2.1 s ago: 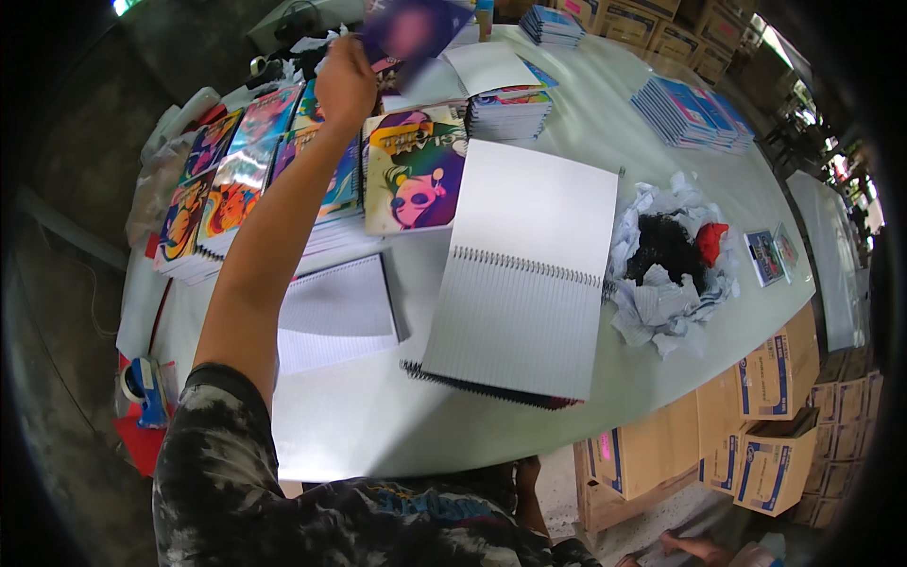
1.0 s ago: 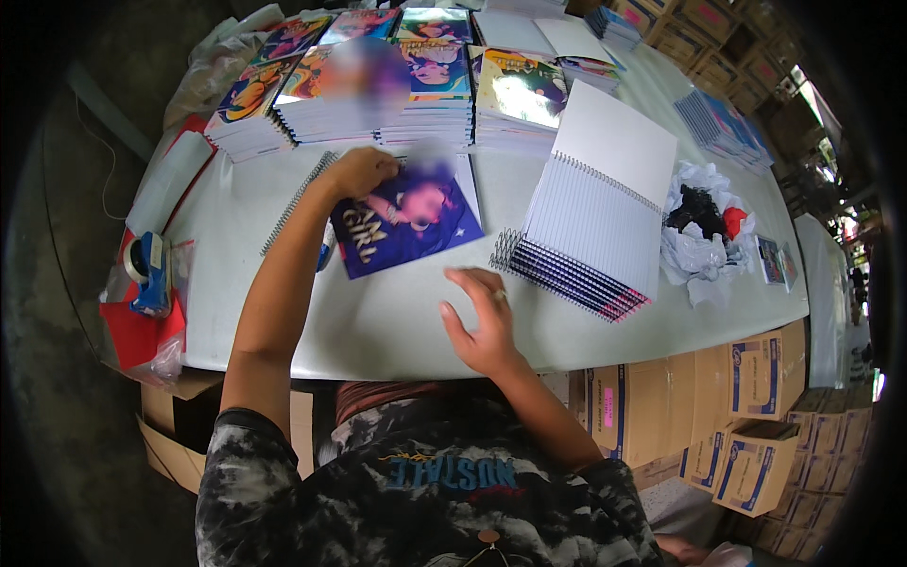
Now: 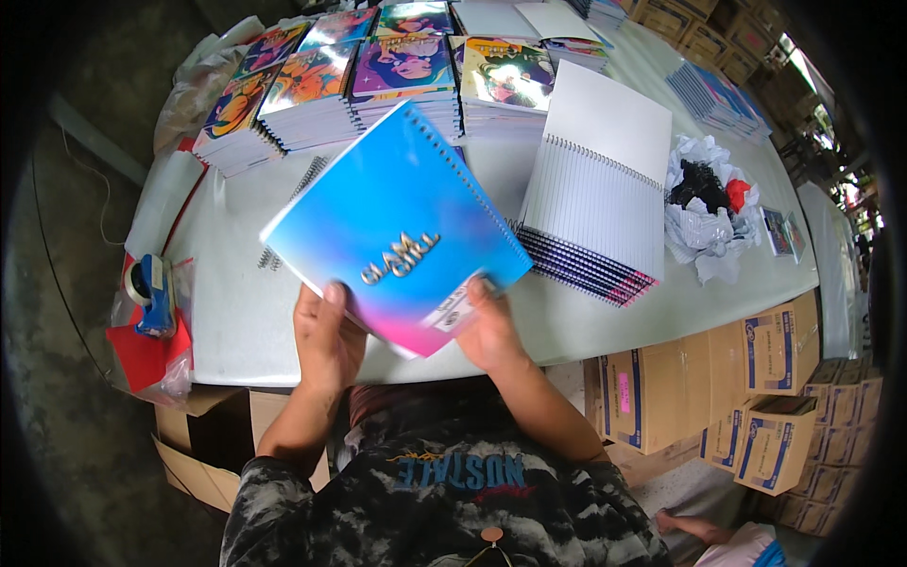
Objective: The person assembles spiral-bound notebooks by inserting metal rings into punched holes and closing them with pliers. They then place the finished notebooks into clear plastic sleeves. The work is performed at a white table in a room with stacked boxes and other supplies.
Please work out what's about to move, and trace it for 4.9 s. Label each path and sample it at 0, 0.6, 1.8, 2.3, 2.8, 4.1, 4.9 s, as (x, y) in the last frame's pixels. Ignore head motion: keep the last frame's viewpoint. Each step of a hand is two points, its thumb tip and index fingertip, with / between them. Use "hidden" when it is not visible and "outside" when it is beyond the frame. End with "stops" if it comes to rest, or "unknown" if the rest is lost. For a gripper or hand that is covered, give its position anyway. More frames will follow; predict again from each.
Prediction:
Glam Girl notebook with blue back: (397, 230) (433, 278) (442, 262) (439, 265) (441, 276) (411, 312) (385, 318)
metal spiral coil: hidden hidden hidden (365, 204) (358, 220) (279, 243) (332, 263)
left hand: (328, 289)/(334, 253) (338, 253)/(339, 228) (362, 229)/(371, 219) (357, 202)/(371, 230) (359, 209)/(358, 225) (393, 333)/(354, 264) (392, 354)/(343, 275)
right hand: (464, 281)/(459, 248) (482, 297)/(478, 282) (508, 274)/(506, 243) (508, 278)/(501, 251) (509, 288)/(499, 263) (471, 329)/(466, 305) (450, 334)/(445, 312)

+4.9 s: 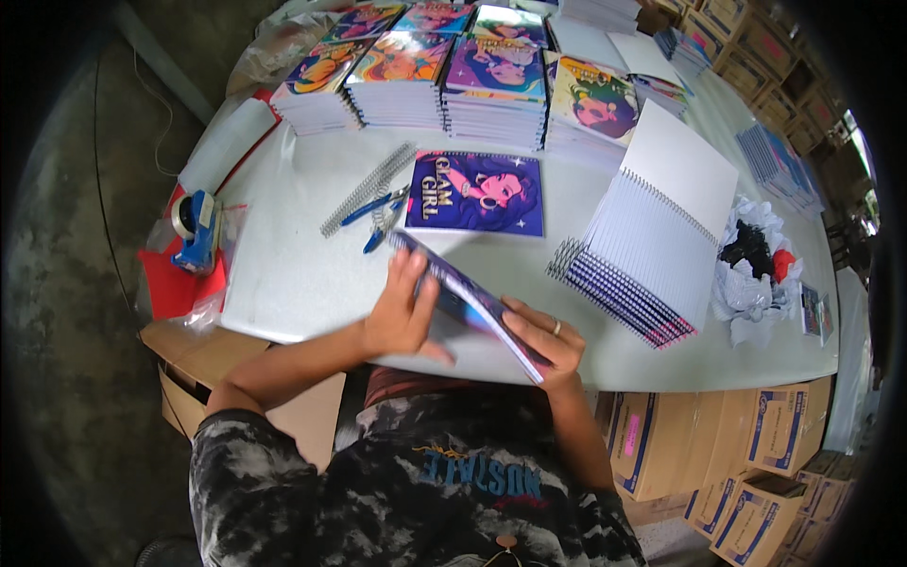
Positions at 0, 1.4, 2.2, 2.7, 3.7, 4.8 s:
Glam Girl notebook with blue back: (468, 302) (461, 314) (462, 263) (431, 311) (405, 290) (684, 268)
metal spiral coil: (401, 240) (383, 243) (447, 239) (469, 265) (412, 223) (666, 309)
spiral notebook with lined pages: (666, 210) (666, 210) (666, 210) (666, 210) (666, 233) (653, 209)
left hand: (436, 342)/(412, 253) (480, 363)/(454, 264) (500, 391)/(485, 298) (395, 268)/(403, 252) (331, 252)/(344, 239) (635, 294)/(635, 274)
right hand: (500, 335)/(503, 313) (478, 330)/(479, 297) (466, 330)/(486, 265) (430, 278)/(439, 262) (770, 231)/(745, 213) (693, 316)/(691, 301)

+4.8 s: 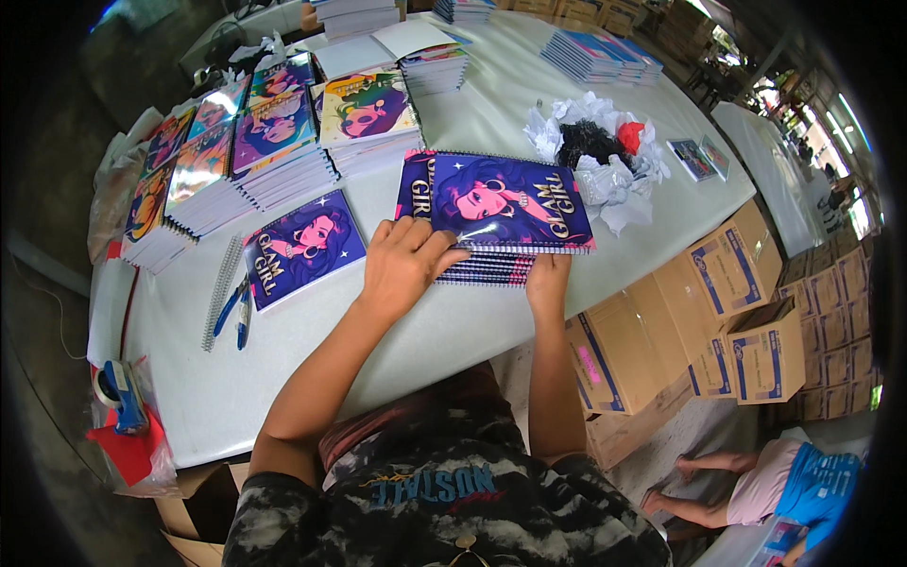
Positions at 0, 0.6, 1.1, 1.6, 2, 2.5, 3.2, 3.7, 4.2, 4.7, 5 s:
Glam Girl notebook with blue back: (507, 203) (484, 203) (465, 198) stops
Glam Girl notebook with blue back: (305, 248) (305, 248) (306, 247) (273, 251) (356, 323) (354, 325) (357, 310) (353, 317) (353, 322) (332, 359) (341, 369)
metal spiral coil: (513, 248) (478, 243) (471, 242) hidden hidden hidden hidden hidden hidden hidden hidden
metal spiral coil: hidden hidden hidden hidden hidden (221, 272) (238, 312) (216, 350) (242, 315) (208, 337) (209, 344)
stack of purple spiral notebooks: (489, 266) (478, 264) (463, 260) stops
left hand: (463, 256)/(449, 240) (415, 224)/(402, 208) (352, 242)/(338, 217) (231, 299)/(234, 283) (298, 355)/(281, 313) (232, 270)/(224, 272) (244, 307)/(260, 324) (235, 286)/(245, 313) (254, 315)/(245, 290) (288, 380)/(197, 336) (270, 396)/(178, 358)
right hand: (544, 237)/(537, 225) (580, 242)/(566, 212) (573, 254)/(584, 229) (390, 318)/(379, 293) (390, 325)/(385, 311) (393, 328)/(383, 307) (398, 315)/(386, 292) (398, 322)/(379, 308) (395, 330)/(373, 311) (367, 374)/(350, 351) (363, 387)/(345, 367)

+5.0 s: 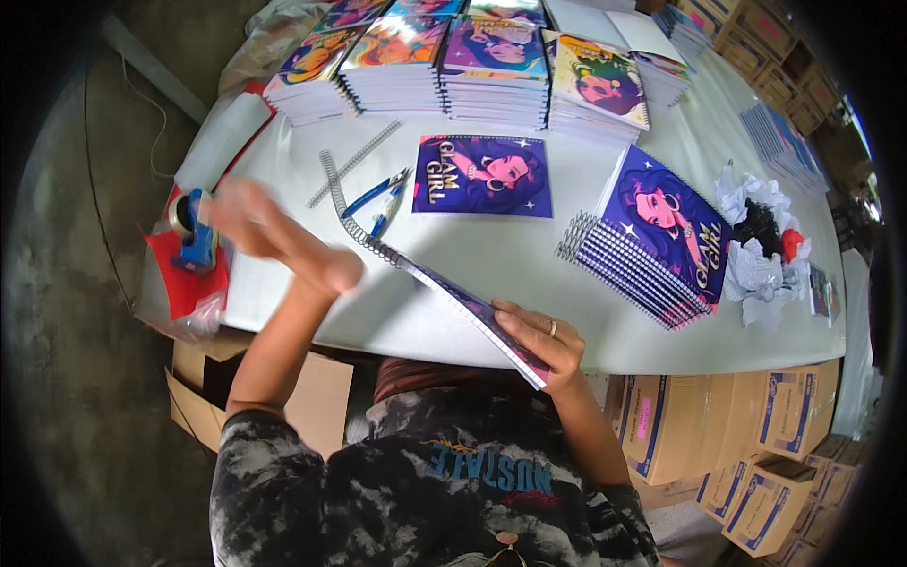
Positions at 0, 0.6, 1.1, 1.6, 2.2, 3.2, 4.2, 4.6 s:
Glam Girl notebook with blue back: (475, 315) (455, 315) (467, 290) (484, 298) (463, 314) (432, 263) (466, 335) (522, 326)
metal spiral coil: (349, 224) (337, 242) (385, 222) (376, 218) (370, 240) (436, 241) (499, 297) (559, 311)
left hand: (390, 308)/(307, 223) (434, 346)/(383, 260) (466, 354)/(441, 262) (492, 317)/(473, 227) (489, 350)/(470, 266) (518, 389)/(534, 309) (443, 283)/(449, 271) (499, 315)/(508, 288)
right hand: (497, 345)/(496, 319) (489, 342)/(486, 314) (507, 322)/(507, 297) (524, 315)/(510, 286) (495, 323)/(486, 297) (473, 324)/(479, 279) (460, 305)/(478, 292) (546, 318)/(569, 299)

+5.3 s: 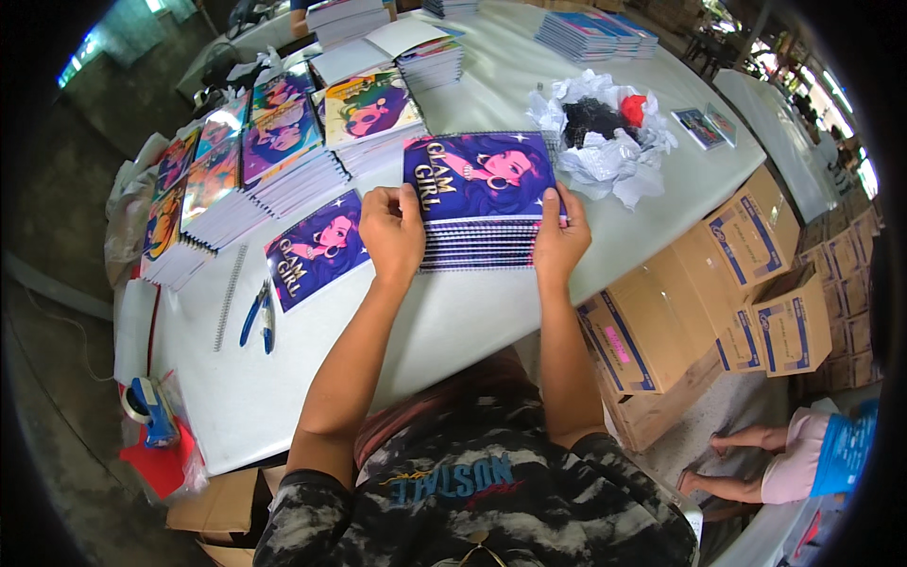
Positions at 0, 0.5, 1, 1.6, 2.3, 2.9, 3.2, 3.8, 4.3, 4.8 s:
Glam Girl notebook with blue back: (317, 248) (349, 276) (379, 290) (374, 322) (357, 320) (351, 326) (358, 322) (351, 335) (336, 370) (340, 365)
metal spiral coil: (228, 296) (228, 296) (228, 296) (228, 296) (246, 315) (257, 361) (236, 315) (292, 324) (231, 360) (245, 344)
left hand: (411, 187)/(409, 200) (349, 265)/(336, 240) (272, 364)/(277, 290) (335, 360)/(333, 339) (241, 310)/(265, 314) (266, 301)/(283, 330) (281, 321)/(274, 304) (289, 329)/(281, 314) (307, 363)/(218, 319) (382, 414)/(306, 374)
right hand: (550, 193)/(557, 186) (411, 393)/(387, 361) (420, 331)/(409, 303) (426, 327)/(423, 316) (435, 314)/(421, 289) (432, 317)/(410, 303) (433, 317)/(416, 301) (423, 333)/(404, 312) (401, 373)/(380, 352) (398, 368)/(381, 345)

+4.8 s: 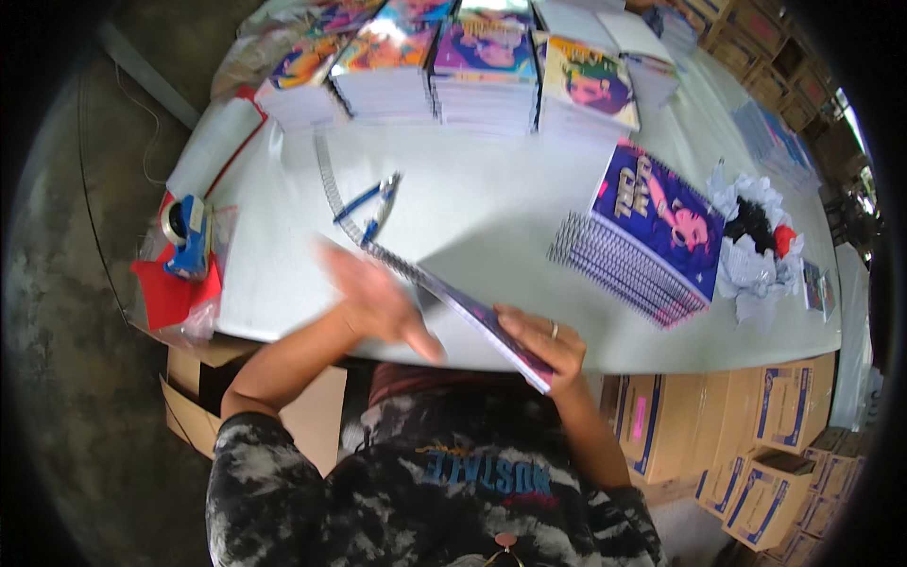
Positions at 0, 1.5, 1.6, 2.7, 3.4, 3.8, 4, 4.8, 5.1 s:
Glam Girl notebook with blue back: (479, 320) (455, 284) (466, 290) (493, 230) (451, 336) (512, 252) (646, 155) (650, 226) (623, 228)
metal spiral coil: (354, 231) (406, 232) (416, 249) (504, 233) (490, 291) (599, 261) (651, 246) (633, 274) (604, 282)
stack of purple spiral notebooks: (632, 274) (632, 274) (632, 274) (632, 274) (632, 274) (632, 274) (636, 267) (652, 242) (625, 244)
left hand: (451, 374)/(425, 306) (478, 390)/(478, 299) (482, 392)/(476, 316) (520, 360)/(502, 258) (426, 287)/(436, 272) (447, 209)/(424, 140) (525, 198)/(513, 169) (553, 181)/(540, 181) (535, 154)/(536, 184)
right hand: (502, 342)/(505, 314) (487, 327)/(495, 295) (494, 326)/(497, 295) (454, 357)/(498, 263) (455, 298)/(471, 284) (576, 249)/(615, 212) (714, 267)/(738, 244) (702, 303)/(702, 283) (695, 273)/(667, 273)

